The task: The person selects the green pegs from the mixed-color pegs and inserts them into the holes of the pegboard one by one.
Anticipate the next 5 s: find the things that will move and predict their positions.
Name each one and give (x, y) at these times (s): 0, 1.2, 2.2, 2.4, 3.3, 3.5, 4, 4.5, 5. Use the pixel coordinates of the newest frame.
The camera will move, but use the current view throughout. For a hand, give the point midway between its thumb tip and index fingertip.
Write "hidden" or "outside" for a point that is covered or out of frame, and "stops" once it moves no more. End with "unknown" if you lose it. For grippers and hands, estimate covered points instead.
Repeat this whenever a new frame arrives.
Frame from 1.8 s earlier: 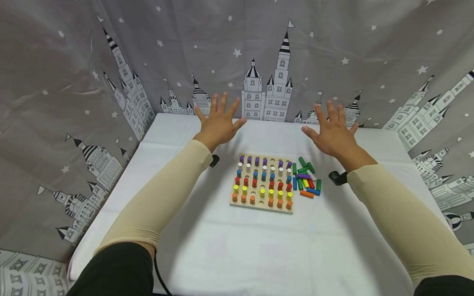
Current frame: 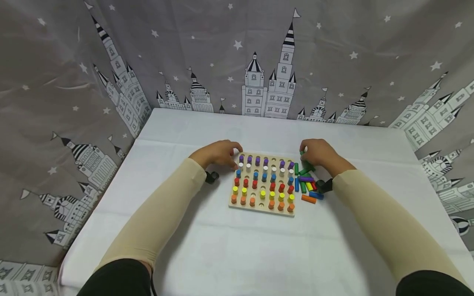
green peg: (303, 155) (279, 146) (248, 150) (248, 153) stops
green peg: (311, 167) (311, 167) (311, 167) (311, 167) (311, 167) (311, 167) (310, 166) (308, 162) (301, 158)
right hand: (292, 155) (269, 145) (238, 151) (238, 153) (296, 159) (300, 164) (295, 163) (296, 159) (290, 157)

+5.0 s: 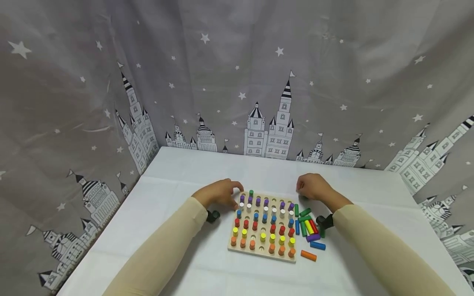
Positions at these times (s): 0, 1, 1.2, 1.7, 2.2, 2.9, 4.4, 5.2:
green peg: (301, 194) (288, 190) (282, 189) (257, 186) (245, 186) stops
green peg: (305, 212) (305, 212) (305, 212) hidden hidden hidden (306, 210) (300, 194)
right hand: (290, 193) (278, 187) (272, 187) (247, 183) (236, 184) (235, 186) (296, 208) (288, 194)

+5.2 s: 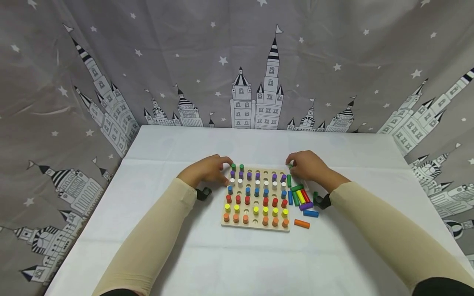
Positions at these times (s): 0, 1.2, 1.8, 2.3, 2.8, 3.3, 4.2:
green peg: (292, 169) (251, 162) (250, 168) stops
green peg: (289, 181) (289, 181) (289, 181) (289, 181) (289, 181) (289, 179) (290, 164)
right hand: (279, 169) (239, 164) (240, 165) (289, 171) (284, 182) (280, 180) (280, 164)

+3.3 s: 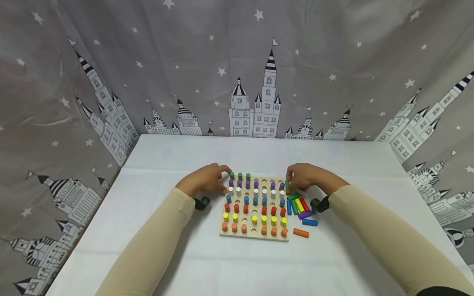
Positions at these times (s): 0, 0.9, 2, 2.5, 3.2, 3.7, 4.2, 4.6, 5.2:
green peg: (287, 187) (289, 171) (257, 175) stops
green peg: (294, 197) (294, 197) (294, 197) (294, 197) (292, 196) (289, 180) (279, 170) (269, 172) (265, 177)
right hand: (279, 187) (279, 171) (250, 174) (284, 184) (282, 195) (278, 181) (269, 167) (257, 169) (254, 174)

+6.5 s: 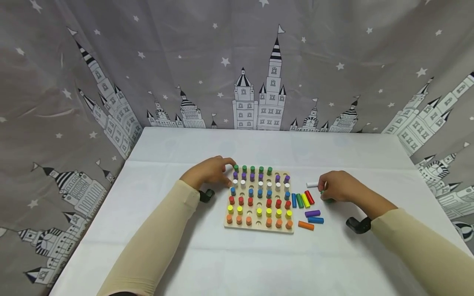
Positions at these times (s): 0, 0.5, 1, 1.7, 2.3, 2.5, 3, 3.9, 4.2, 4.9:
green peg: (324, 195) (324, 177) (297, 167) (276, 169) stops
green peg: (300, 201) (300, 201) (300, 201) (300, 201) (300, 201) (300, 201) (300, 201) (299, 198) (298, 192) (291, 172)
right hand: (312, 197) (312, 177) (286, 165) (264, 170) (273, 169) (291, 170) (314, 198) (287, 196) (286, 190) (281, 169)

